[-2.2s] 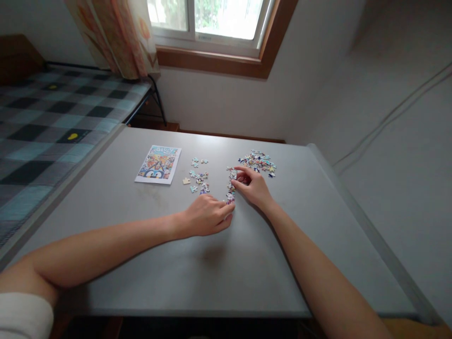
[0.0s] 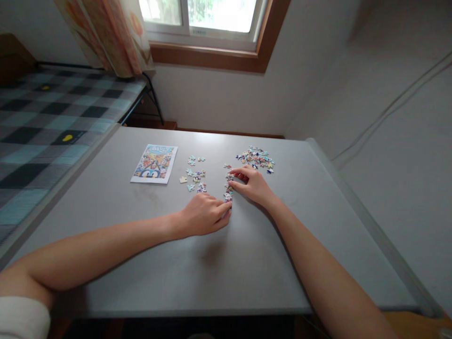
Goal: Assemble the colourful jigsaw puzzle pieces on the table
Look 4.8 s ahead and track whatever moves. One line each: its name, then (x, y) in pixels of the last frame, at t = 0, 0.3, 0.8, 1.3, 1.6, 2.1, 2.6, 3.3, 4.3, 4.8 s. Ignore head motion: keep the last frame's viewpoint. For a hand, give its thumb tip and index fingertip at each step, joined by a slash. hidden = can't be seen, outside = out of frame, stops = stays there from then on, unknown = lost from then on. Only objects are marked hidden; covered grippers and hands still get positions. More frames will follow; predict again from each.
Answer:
left hand: (229, 213)/(229, 209) (229, 212)/(229, 209) (230, 213)/(229, 209) (229, 213)/(229, 210) (229, 212)/(229, 210) (229, 213)/(230, 209) (225, 198)/(229, 188) (227, 198)/(228, 191) stops
right hand: (229, 182)/(228, 174) (230, 183)/(228, 174) (231, 183)/(229, 174) (231, 183)/(229, 174) (230, 183)/(229, 175) (232, 178)/(231, 172) (233, 177)/(231, 174) (233, 179)/(230, 176) (239, 174)/(233, 174) (238, 176)/(234, 174)

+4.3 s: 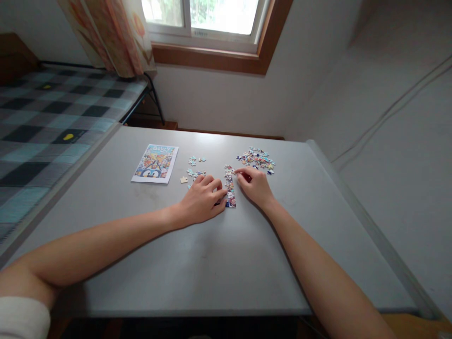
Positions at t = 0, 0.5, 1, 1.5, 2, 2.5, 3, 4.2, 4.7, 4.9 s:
right hand: (239, 174)/(233, 174) (238, 176)/(234, 175) (238, 176)/(233, 174) (238, 177)/(233, 175) (238, 176)/(233, 172) (236, 176)/(232, 170) (232, 180)/(230, 173) (231, 180)/(229, 173) (240, 174)/(234, 172) (239, 177)/(232, 173)

